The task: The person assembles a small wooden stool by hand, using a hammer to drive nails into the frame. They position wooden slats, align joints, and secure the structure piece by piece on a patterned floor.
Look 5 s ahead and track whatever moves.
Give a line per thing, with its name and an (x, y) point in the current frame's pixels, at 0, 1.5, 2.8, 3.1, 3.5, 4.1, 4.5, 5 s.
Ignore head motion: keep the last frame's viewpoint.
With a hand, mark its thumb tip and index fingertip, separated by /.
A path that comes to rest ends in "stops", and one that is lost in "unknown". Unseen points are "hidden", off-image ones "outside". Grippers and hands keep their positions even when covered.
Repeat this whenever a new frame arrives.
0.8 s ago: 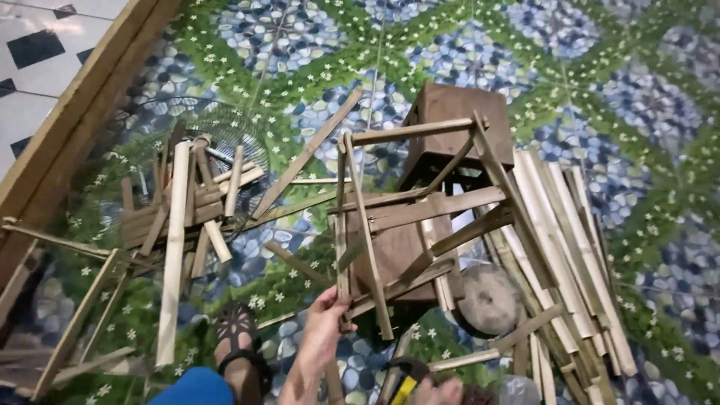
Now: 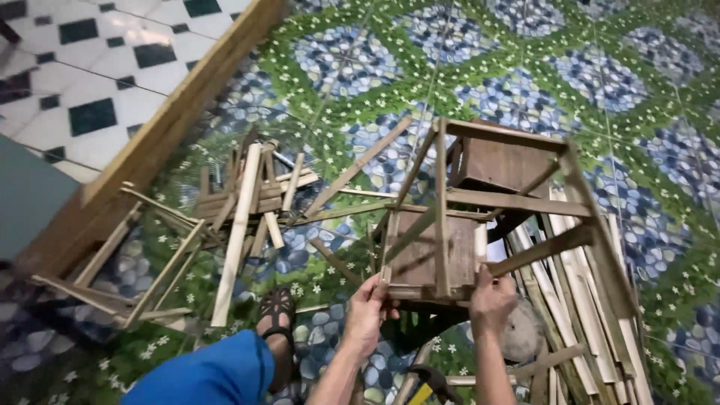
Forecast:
bamboo slat stool frame: (484, 219) outside outside outside outside (477, 290) (467, 243) (455, 252)
left hand: (384, 285)/(392, 278) outside outside outside outside (435, 296)/(435, 308) (444, 236)/(437, 255) (433, 234)/(431, 251)
right hand: (485, 272)/(485, 275) outside outside outside outside (422, 314)/(410, 301) (440, 270)/(427, 252) (565, 291)/(543, 286)

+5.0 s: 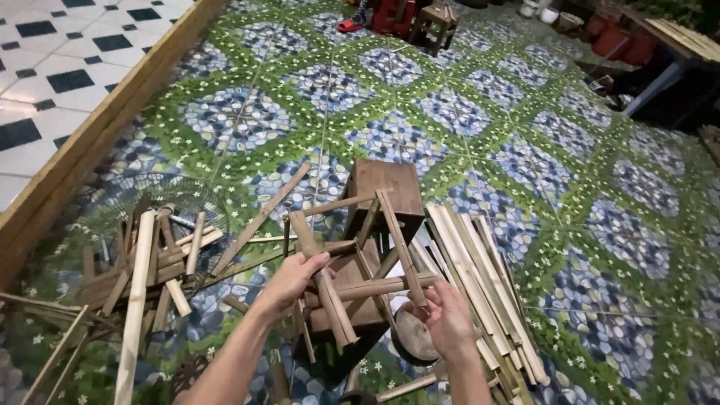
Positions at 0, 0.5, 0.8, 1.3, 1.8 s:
left hand: (326, 256)/(329, 272) (319, 253)/(288, 234) (366, 261)/(361, 241) (391, 286)/(386, 267) (390, 286)/(389, 262)
right hand: (442, 279)/(428, 280) (432, 270)/(418, 270) (426, 268)/(417, 268) (419, 269)/(417, 275) (415, 272)/(411, 273)

